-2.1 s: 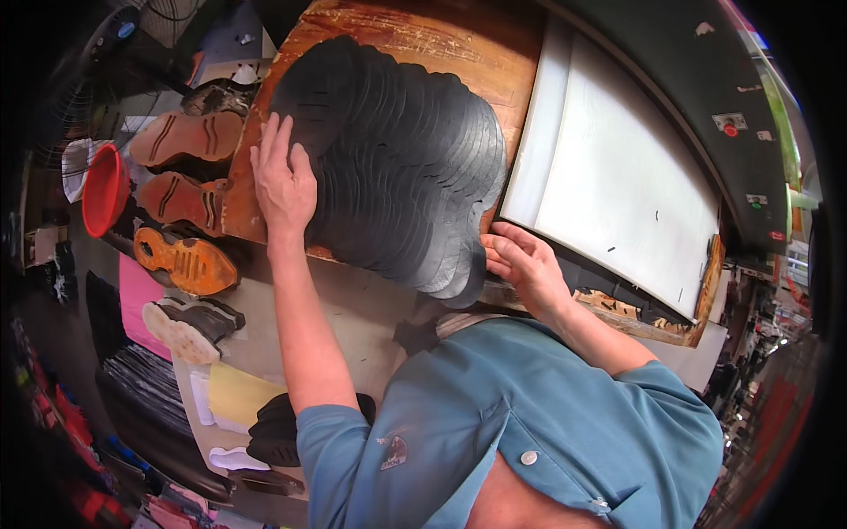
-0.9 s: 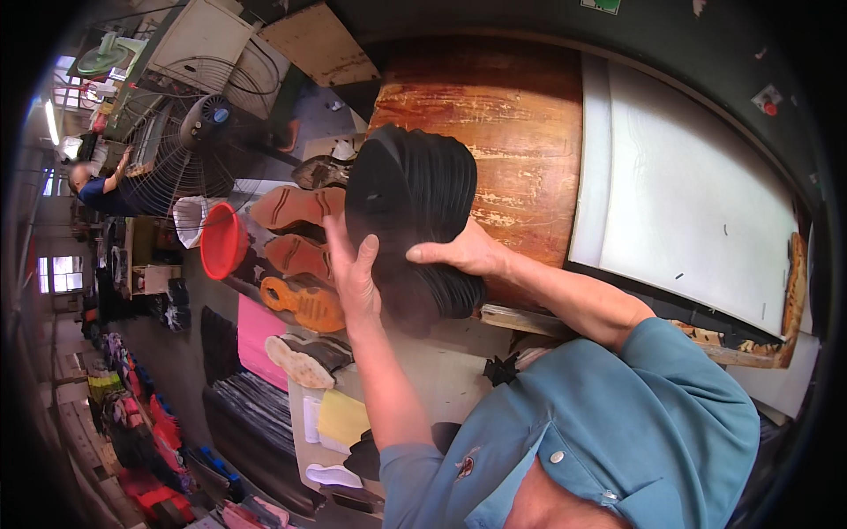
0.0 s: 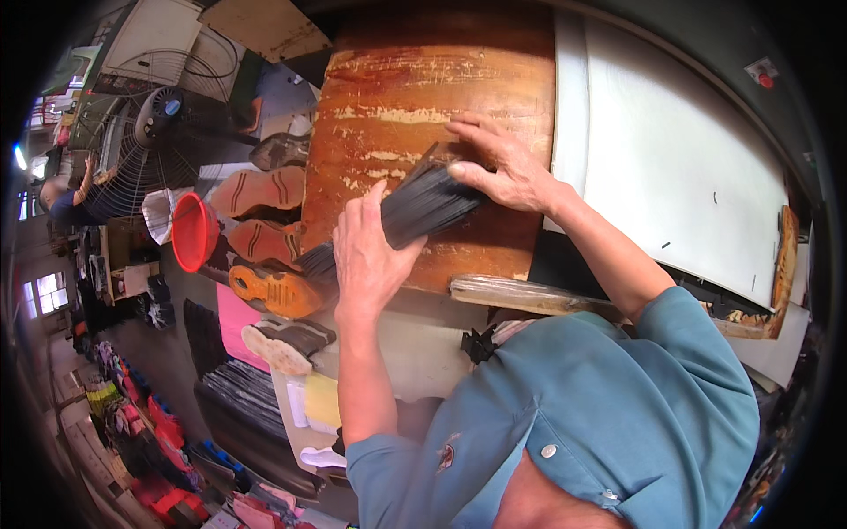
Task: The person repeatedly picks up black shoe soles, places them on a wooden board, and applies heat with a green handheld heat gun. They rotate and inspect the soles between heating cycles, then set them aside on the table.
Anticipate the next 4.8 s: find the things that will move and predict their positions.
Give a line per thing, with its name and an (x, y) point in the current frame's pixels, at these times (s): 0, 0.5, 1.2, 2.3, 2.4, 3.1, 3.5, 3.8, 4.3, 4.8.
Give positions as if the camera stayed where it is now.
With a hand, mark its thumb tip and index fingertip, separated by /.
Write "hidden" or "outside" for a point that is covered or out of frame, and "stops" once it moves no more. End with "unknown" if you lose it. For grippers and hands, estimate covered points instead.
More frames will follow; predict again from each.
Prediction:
stack of black shoe soles: (404, 214) (390, 214) (373, 226) (376, 509) (389, 490) (410, 464) stops
stack of black shoe soles: (353, 432) (353, 432) (353, 432) (353, 432) (353, 432) (373, 451) (367, 459) (365, 470) (363, 473) (345, 460)
left hand: (415, 237)/(382, 179) (423, 230)/(374, 168) (415, 230)/(369, 175) (364, 521)/(360, 507) (379, 504)/(382, 489) (383, 449)/(385, 436) (385, 442)/(384, 430) (390, 456)/(384, 442) (386, 463)/(377, 451) (366, 458)/(357, 431)
right hand: (452, 178)/(451, 123) (447, 127)/(444, 89) (437, 223)/(409, 164) (446, 366)/(430, 361) (447, 386)/(431, 381) (381, 425)/(371, 396) (389, 433)/(369, 402) (394, 447)/(372, 414) (390, 455)/(365, 419) (407, 469)/(357, 416)

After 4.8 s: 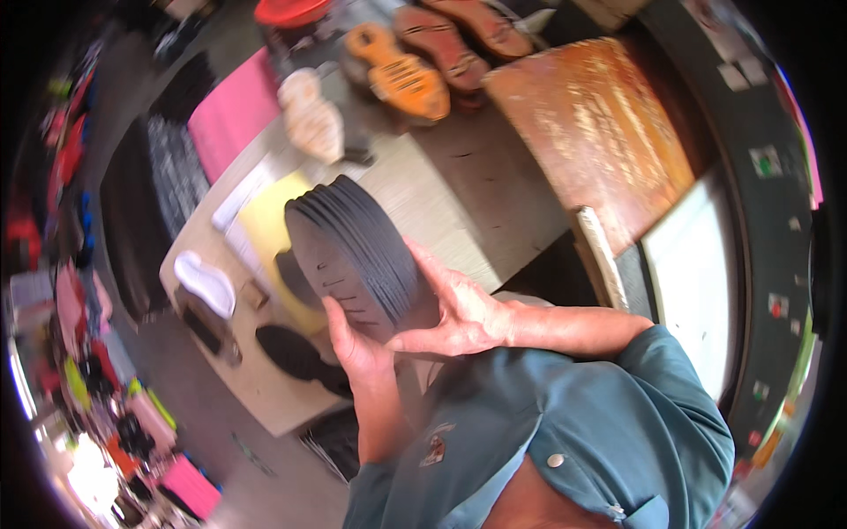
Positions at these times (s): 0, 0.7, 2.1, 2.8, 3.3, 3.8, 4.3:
stack of black shoe soles: (364, 264) (719, 238) (668, 232) (650, 210) (658, 205) (662, 204) hidden
left hand: (316, 304)/(337, 261) (689, 193)/(691, 203) (644, 230)/(637, 181) (632, 183)/(627, 139) (638, 206)/(653, 162) (643, 209)/(659, 168) unknown
right hand: (398, 349)/(395, 234) (691, 266)/(702, 234) (628, 280)/(626, 256) (648, 271)/(650, 267) stops

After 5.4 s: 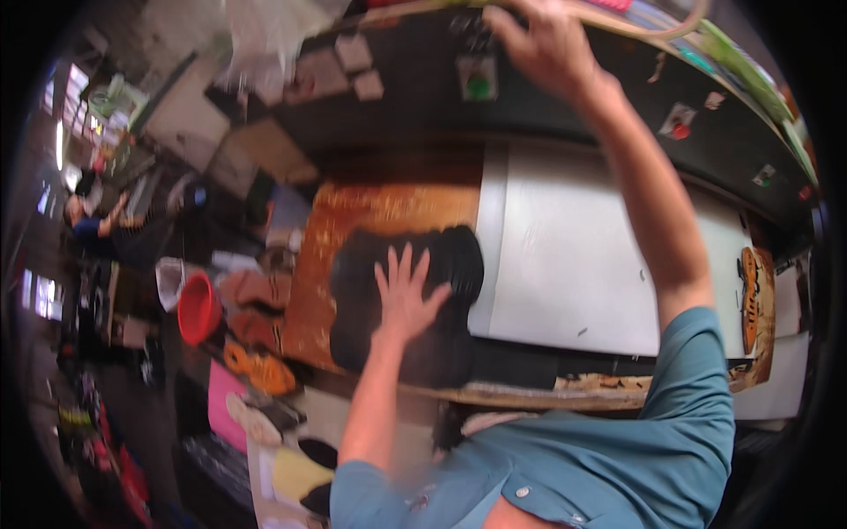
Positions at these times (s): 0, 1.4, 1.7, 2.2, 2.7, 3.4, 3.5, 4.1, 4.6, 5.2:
green air gun with hose: hidden (544, 453) (550, 400) (502, 321) (516, 306) (546, 287) (542, 307) (574, 293) (581, 298) (578, 303)
left hand: (444, 291)/(423, 254) (365, 287)/(345, 270) (360, 284)/(347, 267) (348, 293)/(338, 274) (364, 298)/(334, 274) stops
right hand: (498, 16)/(497, 4) (553, 457)/(553, 447) (565, 412)/(547, 396) (516, 307)/(515, 303) (525, 303)/(528, 296) (552, 287)/(558, 284) (550, 300)/(555, 298) (575, 297)/(579, 289) (584, 295)/(590, 287) (579, 307)/(586, 298)

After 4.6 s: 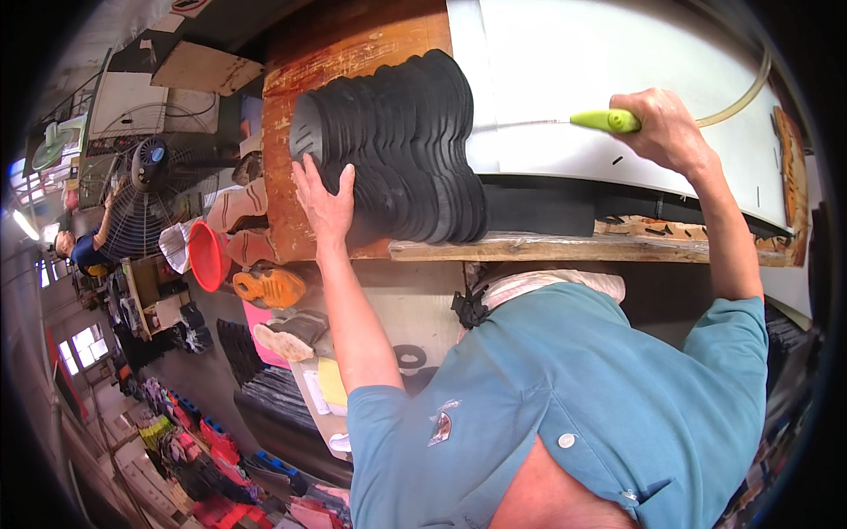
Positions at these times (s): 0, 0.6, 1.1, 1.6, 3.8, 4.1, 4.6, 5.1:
stack of black shoe soles: (392, 149) (388, 151) (385, 152) (374, 155) (378, 155) (367, 152) stops
green air gun with hose: (607, 120) (605, 127) (581, 120) (499, 118) (589, 122) (612, 128) (555, 152) (414, 133)
right hand: (611, 116)/(616, 107) (608, 132)/(614, 121) (586, 133)/(591, 126) (513, 120)/(517, 114) (595, 112)/(601, 107) (618, 132)/(623, 127) (568, 156)/(572, 148) (435, 144)/(437, 136)

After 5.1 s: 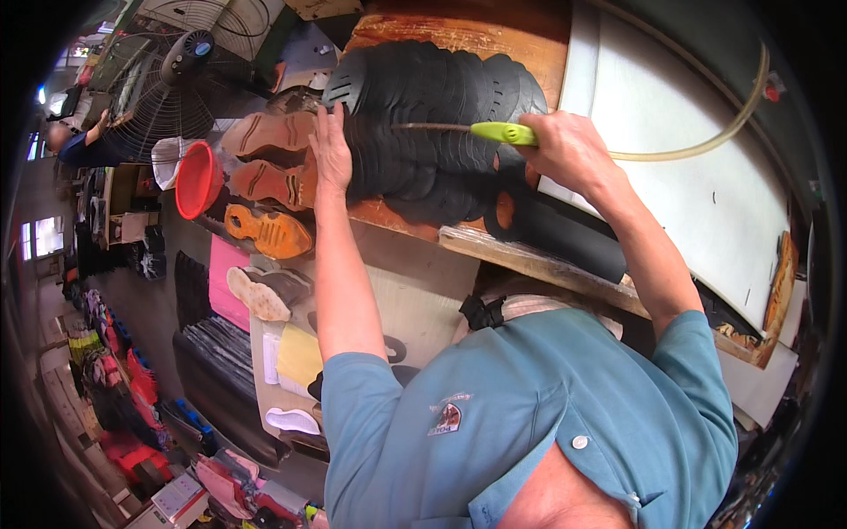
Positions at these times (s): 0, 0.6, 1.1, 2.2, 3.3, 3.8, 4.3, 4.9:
stack of black shoe soles: (426, 132) (431, 130) (438, 128) (435, 118) (427, 124) stops
green air gun with hose: (506, 134) (478, 141) (618, 189) (524, 145) (489, 137) (536, 124) hidden hidden
left hand: (330, 119)/(335, 100) (340, 115)/(335, 99) (359, 114)/(338, 99) (361, 113)/(346, 92) (350, 123)/(338, 105) (358, 125)/(340, 107) (367, 130)/(341, 109) (365, 130)/(342, 110)
right hand: (521, 151)/(525, 145) (494, 153)/(504, 146) (616, 196)/(625, 189) (523, 158)/(539, 151) (499, 143)/(510, 135) (539, 132)/(551, 126) unknown

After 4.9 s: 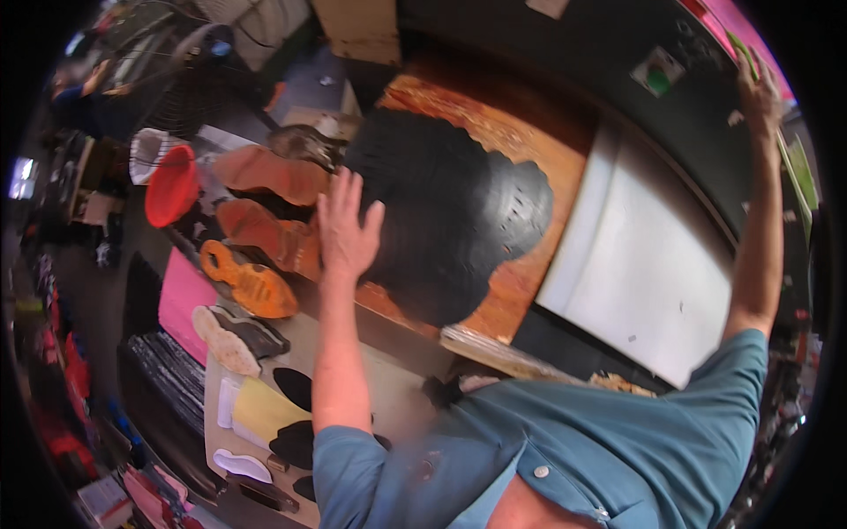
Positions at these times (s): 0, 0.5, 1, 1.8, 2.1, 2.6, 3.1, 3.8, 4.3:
stack of black shoe soles: (439, 212) (438, 213) (436, 215) (413, 203) (406, 199) (415, 218) (440, 190) (419, 233) (412, 250)

